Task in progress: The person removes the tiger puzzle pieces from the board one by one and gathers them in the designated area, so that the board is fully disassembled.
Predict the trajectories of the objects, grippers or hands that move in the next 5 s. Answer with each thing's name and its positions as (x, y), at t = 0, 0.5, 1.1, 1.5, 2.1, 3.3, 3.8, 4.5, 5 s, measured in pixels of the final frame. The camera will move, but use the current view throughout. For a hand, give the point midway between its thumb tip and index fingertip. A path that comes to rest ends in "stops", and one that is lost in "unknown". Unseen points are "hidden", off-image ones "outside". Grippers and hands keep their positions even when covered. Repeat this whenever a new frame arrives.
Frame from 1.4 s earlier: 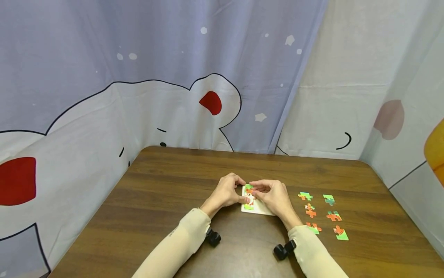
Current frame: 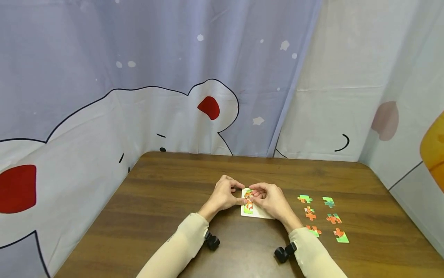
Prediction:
green and orange corner puzzle piece: (248, 192) (250, 192) (251, 191) (263, 183) (287, 182) (287, 197) stops
right hand: (247, 193) (249, 191) (251, 191) (263, 183) (285, 180) (284, 196) (285, 197) (285, 190) (277, 178)

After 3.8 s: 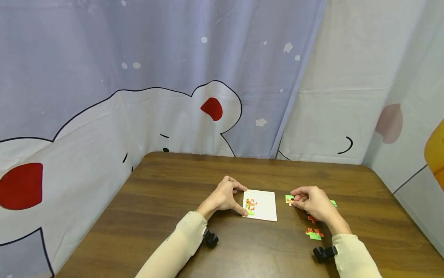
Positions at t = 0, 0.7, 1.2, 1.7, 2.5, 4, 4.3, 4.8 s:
orange and white edge puzzle piece: (250, 203) (250, 203) (250, 203) (250, 203) (250, 203) (251, 201) (252, 199) (256, 191)
right hand: (287, 199) (287, 191) (279, 180) (255, 190) (250, 202) (251, 200) (252, 197) (257, 191)

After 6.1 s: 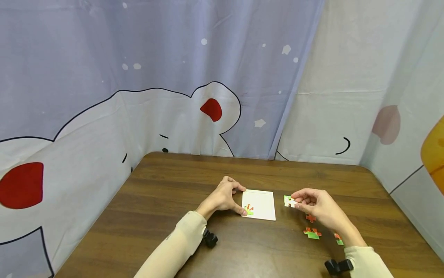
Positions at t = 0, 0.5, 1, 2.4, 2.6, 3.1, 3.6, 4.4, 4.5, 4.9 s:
orange and white edge puzzle piece: (291, 203) (291, 211) stops
right hand: (289, 201) (289, 208) (289, 210) (266, 185) (258, 189) (248, 203) (246, 209) (246, 209) (246, 209) (248, 205)

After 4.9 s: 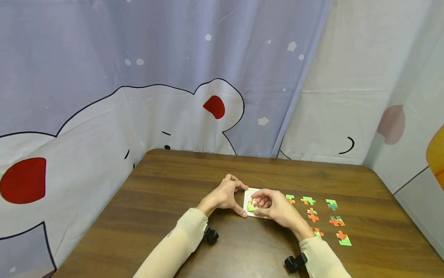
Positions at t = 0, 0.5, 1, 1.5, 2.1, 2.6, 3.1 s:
green corner puzzle piece with tiger paw: (253, 206) (263, 196) (290, 200) (295, 210) (296, 225) stops
right hand: (250, 204) (261, 195) (287, 199) (294, 208) (292, 223) (291, 224) (284, 203)

